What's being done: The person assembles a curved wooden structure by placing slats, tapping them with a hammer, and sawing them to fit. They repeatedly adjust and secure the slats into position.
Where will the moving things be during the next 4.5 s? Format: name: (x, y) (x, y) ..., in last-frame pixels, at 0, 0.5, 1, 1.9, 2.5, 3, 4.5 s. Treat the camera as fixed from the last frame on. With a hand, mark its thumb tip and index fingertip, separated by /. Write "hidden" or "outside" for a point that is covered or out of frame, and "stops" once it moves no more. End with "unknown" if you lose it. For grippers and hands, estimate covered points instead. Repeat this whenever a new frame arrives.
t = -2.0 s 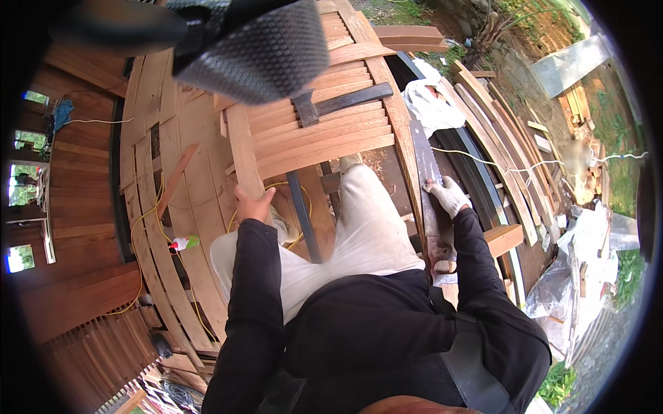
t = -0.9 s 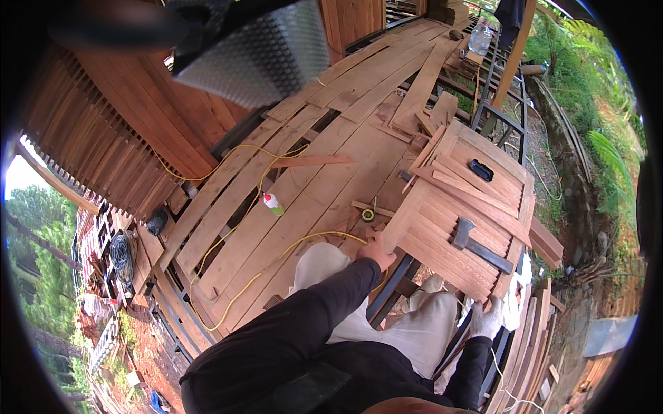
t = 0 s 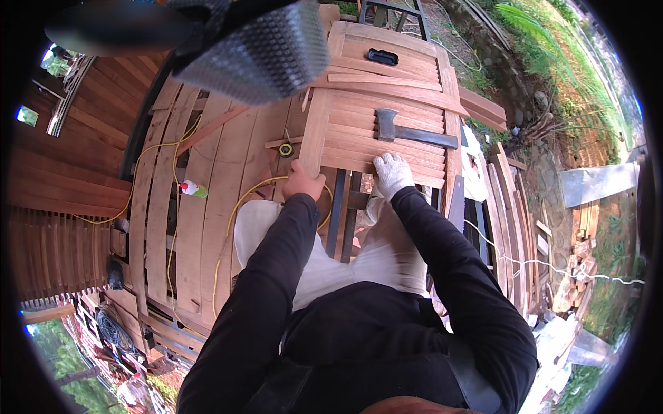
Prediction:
hand saw: (456, 210) (456, 210) (456, 210) (462, 242) (455, 238) (482, 186) (380, 107)
thin wooden slat: (384, 80) (384, 80) (384, 80) (384, 80) (384, 80) (384, 80) (363, 70)
left hand: (319, 178)/(296, 168) (319, 177)/(296, 167) (317, 178)/(292, 166) (307, 175)/(279, 159) (314, 179)/(291, 167) (318, 179)/(294, 171) (321, 180)/(297, 174)
right hand: (375, 177)/(376, 165) (367, 176)/(371, 152) (359, 211)/(361, 189) (432, 270)/(460, 257) (426, 289)/(445, 272) (482, 242)/(487, 226) (408, 88)/(405, 81)

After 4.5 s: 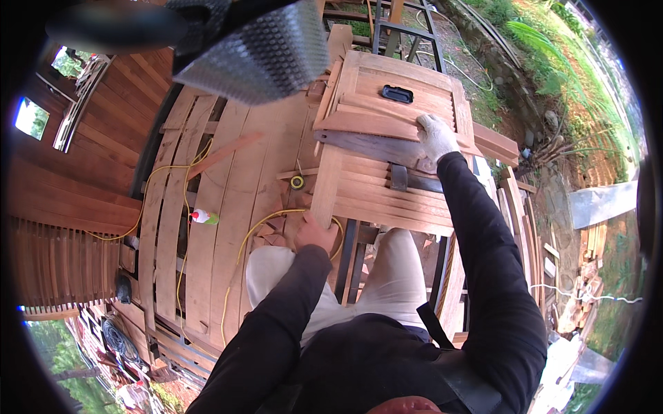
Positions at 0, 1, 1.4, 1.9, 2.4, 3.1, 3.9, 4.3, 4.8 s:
thin wooden slat: (381, 112) (397, 230) (390, 227) (387, 229) (385, 228) (394, 234) (305, 205) (303, 211) (299, 214)
left hand: (334, 224)/(311, 216) (321, 235)/(296, 213) (318, 233)/(295, 211) (313, 223)/(309, 214) (323, 221)/(320, 214) (302, 209)/(303, 205) (201, 227)/(193, 225) (197, 226)/(192, 221) (202, 232)/(202, 231)
right hand: (426, 132)/(424, 124) (392, 229)/(393, 226) (387, 230)/(388, 224) (386, 231)/(386, 225) (392, 230)/(389, 226) (396, 230)/(396, 219) (326, 220)/(327, 204) (322, 223)/(323, 206) (319, 225)/(322, 208)

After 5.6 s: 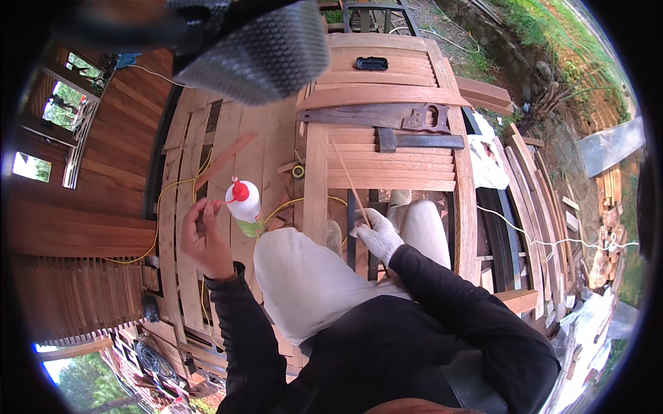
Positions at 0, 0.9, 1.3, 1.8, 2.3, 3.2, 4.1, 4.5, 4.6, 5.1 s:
black-handled hatchet: (411, 141) (411, 141) (411, 141) (411, 141) (411, 141) (411, 141) (405, 170) (486, 212) (493, 220) (482, 216)
glue bottle with red cap: (246, 206) (350, 120) (354, 132) stops
thin wooden slat: (353, 189) (410, 202) (422, 198) (400, 191) stops
left hand: (206, 207)/(204, 197) (313, 103)/(307, 96) (312, 158)/(303, 150) (324, 211)/(292, 184) (321, 210)/(292, 183) (320, 209)/(290, 183) (328, 207)/(298, 182) (364, 206)/(362, 174) (370, 208)/(372, 178) (364, 206)/(375, 181)
right hand: (356, 227)/(356, 216) (382, 214)/(383, 202) (385, 203)/(384, 195) (371, 191)/(370, 188) (371, 192)/(369, 189) (372, 196)/(374, 188) (423, 185)/(426, 173) (474, 232)/(483, 220) (479, 240)/(490, 231) (471, 237)/(483, 224)

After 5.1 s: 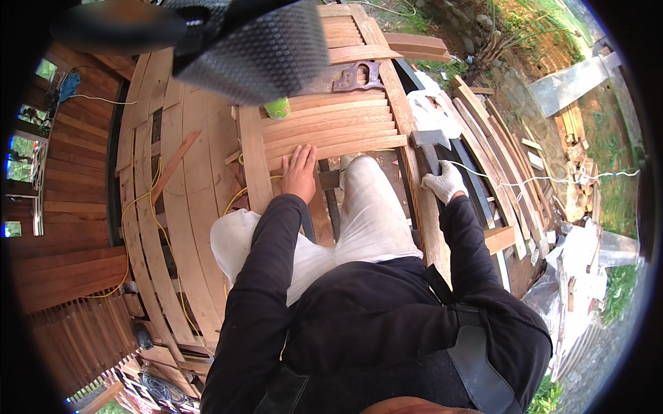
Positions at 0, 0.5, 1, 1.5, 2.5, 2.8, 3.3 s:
hand saw: (334, 80) (334, 80) (334, 80) (334, 80) (323, 85) (374, 84) (454, 151)
black-handled hatchet: (432, 158) (432, 159) (430, 158) (385, 127) (337, 123) stops
left hand: (309, 174)/(314, 147) (311, 178)/(313, 147) (312, 178)/(313, 147) (264, 162)/(244, 149) (256, 176)/(239, 165) (258, 170)/(238, 159) (359, 155)/(358, 144)
right hand: (426, 182)/(436, 167) (427, 180)/(438, 166) (424, 180)/(437, 163) (399, 141)/(395, 123) (375, 93)/(374, 85) (431, 105)/(433, 99) (442, 223)/(446, 218)

